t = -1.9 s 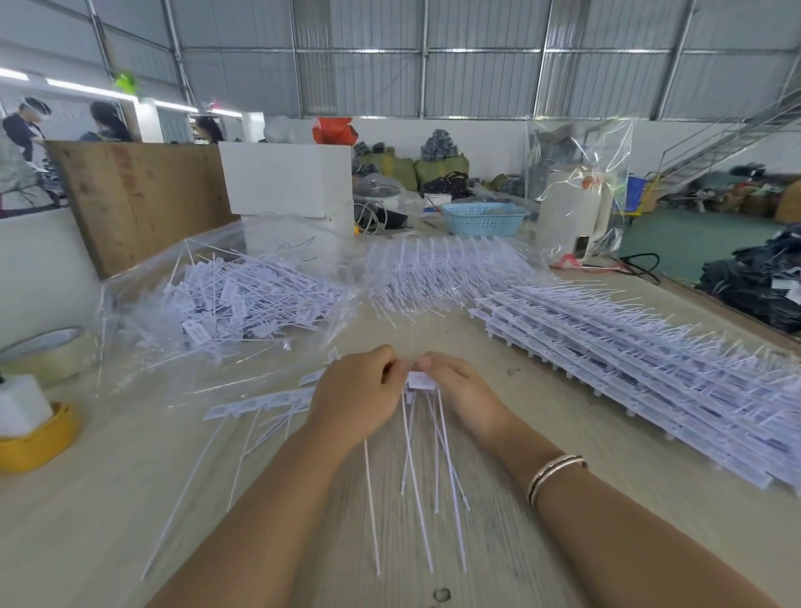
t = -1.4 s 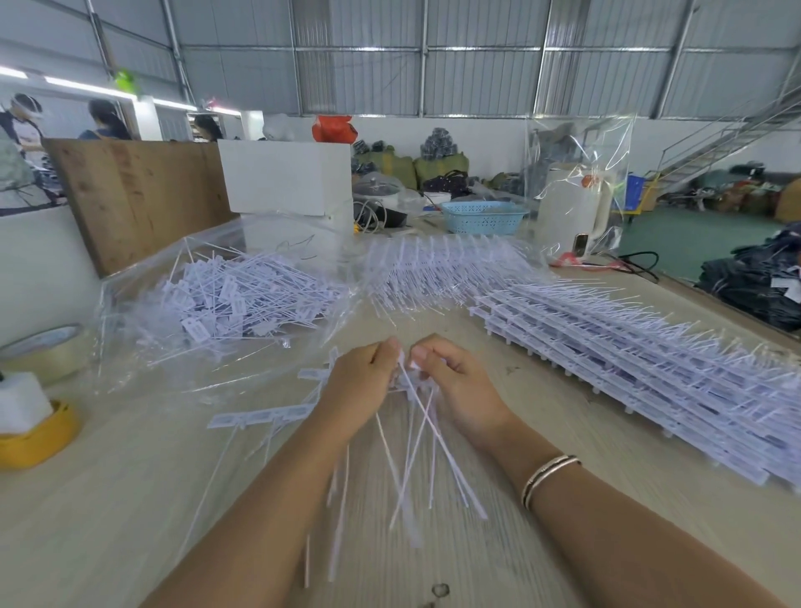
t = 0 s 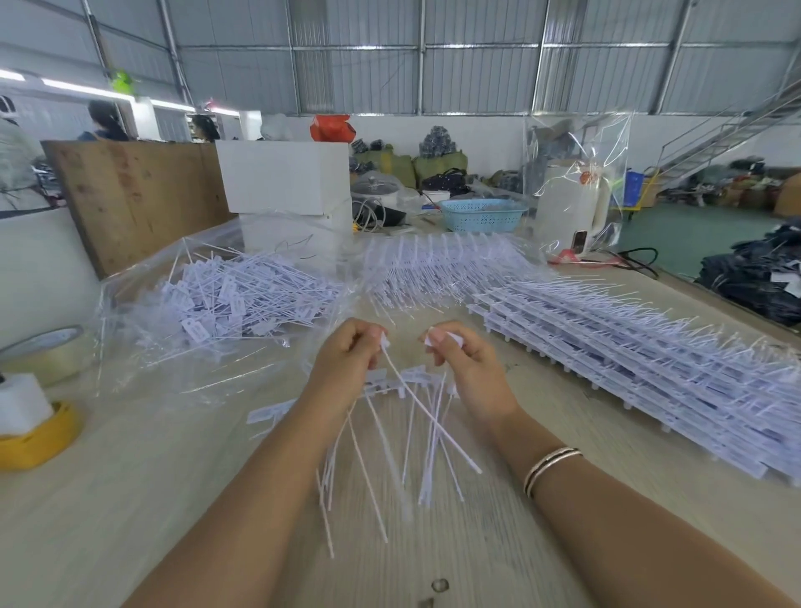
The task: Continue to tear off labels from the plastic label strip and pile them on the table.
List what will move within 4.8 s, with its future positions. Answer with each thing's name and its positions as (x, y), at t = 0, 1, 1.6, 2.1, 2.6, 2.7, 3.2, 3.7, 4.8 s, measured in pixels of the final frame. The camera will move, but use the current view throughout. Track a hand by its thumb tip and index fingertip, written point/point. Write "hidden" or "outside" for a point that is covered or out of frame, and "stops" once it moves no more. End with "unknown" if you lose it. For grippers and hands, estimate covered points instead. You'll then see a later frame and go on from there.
white plastic label strip: (328, 395) (363, 381) (371, 359) (376, 371) (390, 367) (396, 366) (380, 348) (407, 351) (376, 342)
left hand: (376, 330)/(388, 338) (402, 349)/(396, 377) (384, 322)/(387, 356) (396, 352)/(408, 334) (398, 344)/(388, 374) (400, 343)/(392, 374) (378, 340)/(388, 360) (393, 342)/(399, 351) (370, 332)/(370, 356)
right hand: (428, 335)/(421, 346) (412, 350)/(413, 373) (437, 329)/(430, 346) (408, 344)/(404, 369) (407, 355)/(410, 379) (404, 353)/(410, 375) (416, 340)/(420, 348) (427, 339)/(432, 366) (433, 333)/(442, 348)

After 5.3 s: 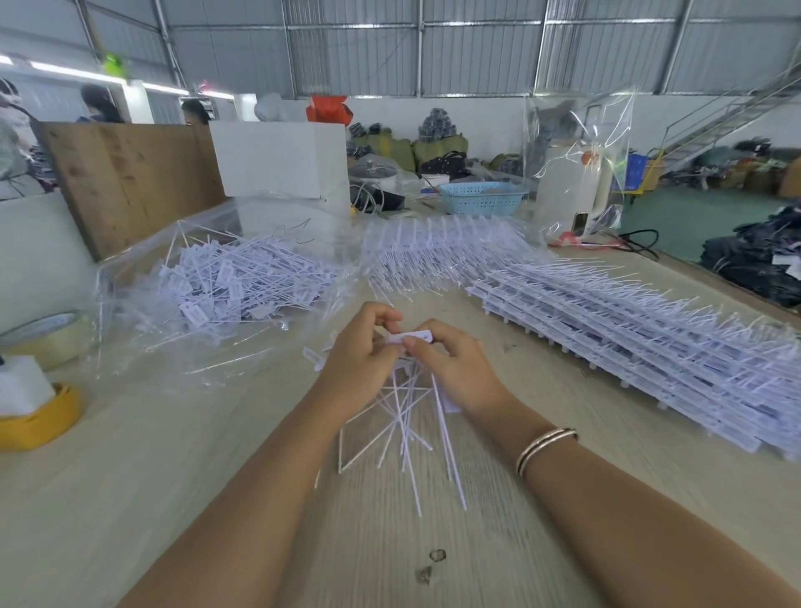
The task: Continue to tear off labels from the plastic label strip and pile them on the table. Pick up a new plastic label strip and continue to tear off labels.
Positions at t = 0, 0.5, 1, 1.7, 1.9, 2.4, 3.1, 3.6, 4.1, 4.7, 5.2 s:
white plastic label strip: (403, 338) (407, 338) (365, 308) hidden hidden hidden hidden hidden hidden hidden hidden
bunch of loose white plastic labels: (403, 391) (403, 391) (403, 391) (410, 376) (391, 383) (338, 358) (348, 369) (341, 347) (317, 359) stops
white plastic label strip: hidden hidden hidden hidden hidden hidden hidden hidden hidden (593, 355) (562, 367)
left hand: (394, 336)/(403, 319) (396, 321)/(400, 349) (364, 292)/(355, 325) (417, 368)/(347, 340) (391, 366)/(320, 342) (364, 378)/(326, 335) (337, 364)/(336, 392) (343, 374)/(332, 349) (395, 369)/(396, 352) (455, 372)/(462, 365) (535, 332)/(539, 342)
right hand: (402, 337)/(403, 353) (410, 336)/(411, 348) (412, 317)/(420, 320) (448, 339)/(455, 342) (420, 362)/(419, 375) (348, 362)/(338, 363) (366, 367)/(356, 356) (416, 351)/(394, 344) (527, 336)/(524, 323) (542, 331)/(532, 326) (513, 350)/(518, 322)

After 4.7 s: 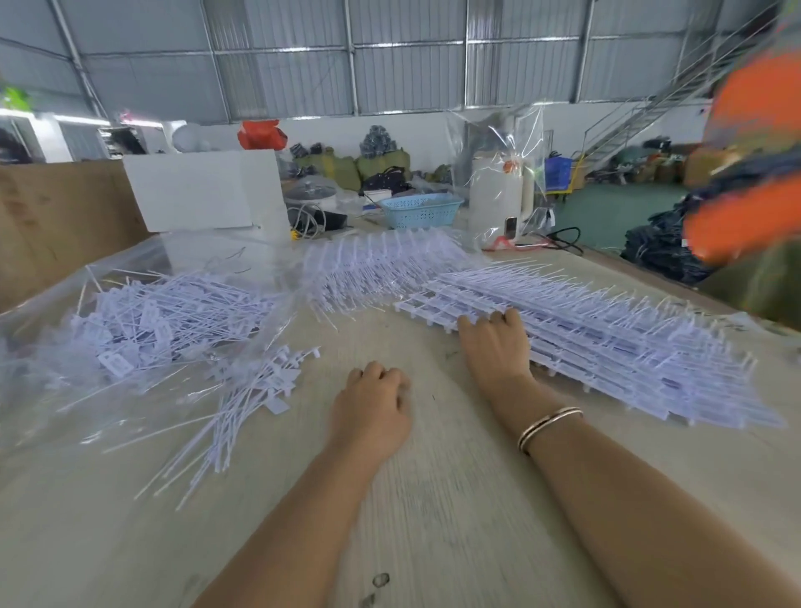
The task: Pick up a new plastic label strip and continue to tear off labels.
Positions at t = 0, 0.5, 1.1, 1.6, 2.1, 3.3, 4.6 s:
white plastic label strip: (526, 351) (500, 367) (430, 394) (330, 417) (286, 369) (265, 428) (259, 434)
left hand: (398, 386)/(406, 378) (470, 336)/(475, 346) (401, 350)/(402, 349) (337, 354)/(346, 362) (305, 341)/(314, 354) (360, 345)/(368, 376) (357, 336)/(375, 370)
right hand: (478, 334)/(469, 331) (452, 356)/(455, 329) (484, 331)/(474, 317) (469, 324)/(459, 312) (452, 346)/(444, 327) (380, 358)/(381, 370) (367, 347)/(376, 361)

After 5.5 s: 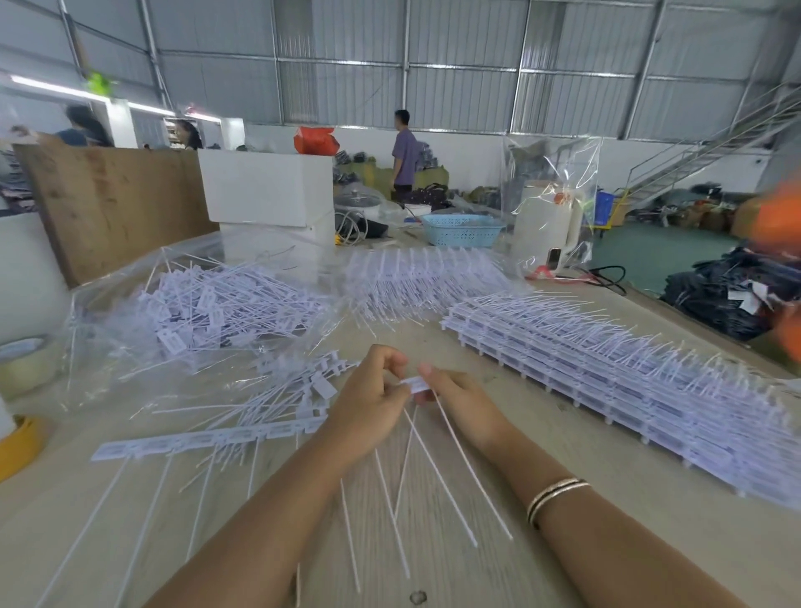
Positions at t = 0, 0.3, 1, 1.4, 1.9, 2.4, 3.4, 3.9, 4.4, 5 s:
white plastic label strip: (294, 427) (281, 429) (289, 431) (295, 427) (295, 413) (306, 428) (306, 421) (313, 415) (329, 419) (318, 416)
left hand: (405, 379)/(408, 359) (397, 383)/(379, 410) (388, 360)/(392, 394) (398, 382)/(407, 365) (391, 362)/(375, 403) (397, 354)/(402, 395) (388, 357)/(396, 352) (401, 372)/(394, 399) (402, 352)/(413, 378) (395, 372)/(403, 379)
right hand: (415, 368)/(412, 398) (410, 388)/(420, 407) (416, 366)/(423, 384) (406, 369)/(401, 391) (406, 379)/(411, 402) (412, 365)/(415, 390) (403, 374)/(402, 396) (411, 379)/(423, 402) (421, 357)/(408, 384) (429, 353)/(424, 353)

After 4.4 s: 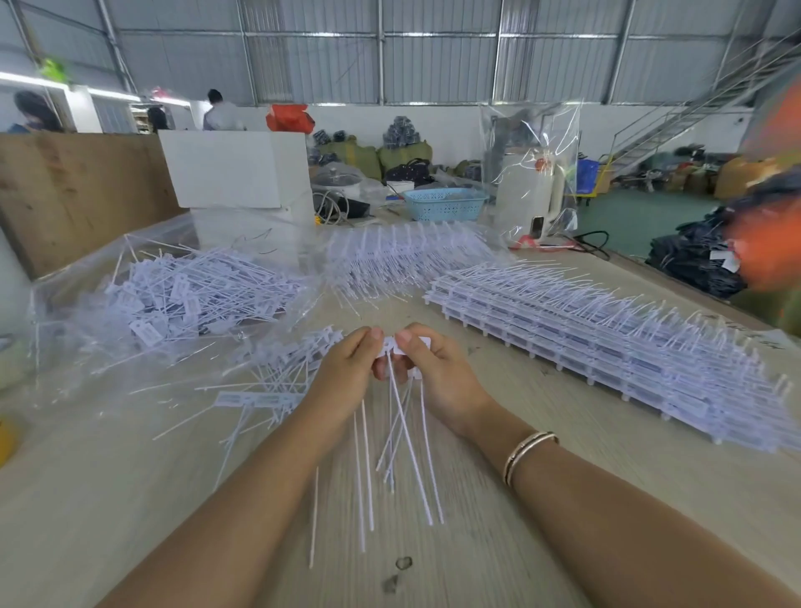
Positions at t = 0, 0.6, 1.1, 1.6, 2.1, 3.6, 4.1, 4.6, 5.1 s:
white plastic label strip: (307, 399) (296, 396) (306, 390) (324, 383) (331, 381) (327, 384) (328, 384) (329, 390) (330, 376)
left hand: (377, 327)/(391, 353) (372, 347)/(380, 354) (381, 345)/(369, 379) (377, 326)/(383, 359) (380, 318)/(397, 346) (379, 326)/(392, 355) (374, 321)/(386, 355) (382, 343)/(397, 361) (379, 339)/(370, 380)
right hand: (397, 330)/(386, 358) (405, 326)/(401, 327) (388, 349)/(387, 364) (396, 331)/(393, 350) (401, 321)/(394, 341) (393, 344)/(399, 365) (393, 338)/(386, 359) (406, 327)/(405, 331) (395, 341)/(393, 371)

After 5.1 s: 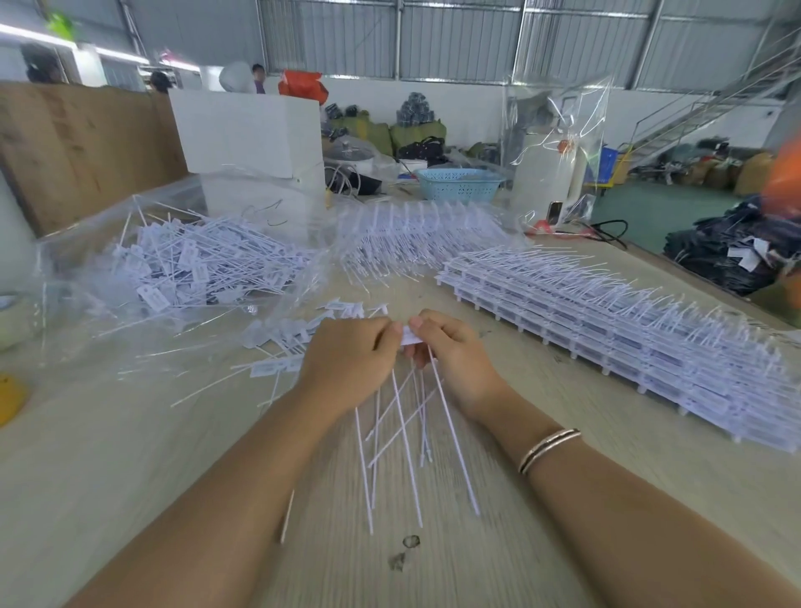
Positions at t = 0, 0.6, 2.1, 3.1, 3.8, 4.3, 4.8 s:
white plastic label strip: (344, 351) (361, 346) (379, 345) (361, 307) (396, 335) (399, 328) (363, 311)
left hand: (396, 316)/(385, 357) (398, 326)/(388, 356) (387, 323)/(373, 345) (361, 296)/(371, 320) (384, 321)/(375, 355) (391, 305)/(396, 337) (360, 298)/(363, 334)
right hand: (411, 319)/(408, 349) (398, 329)/(410, 357) (394, 328)/(394, 353) (412, 305)/(414, 322) (407, 319)/(409, 338) (401, 316)/(394, 339) (410, 306)/(412, 331)

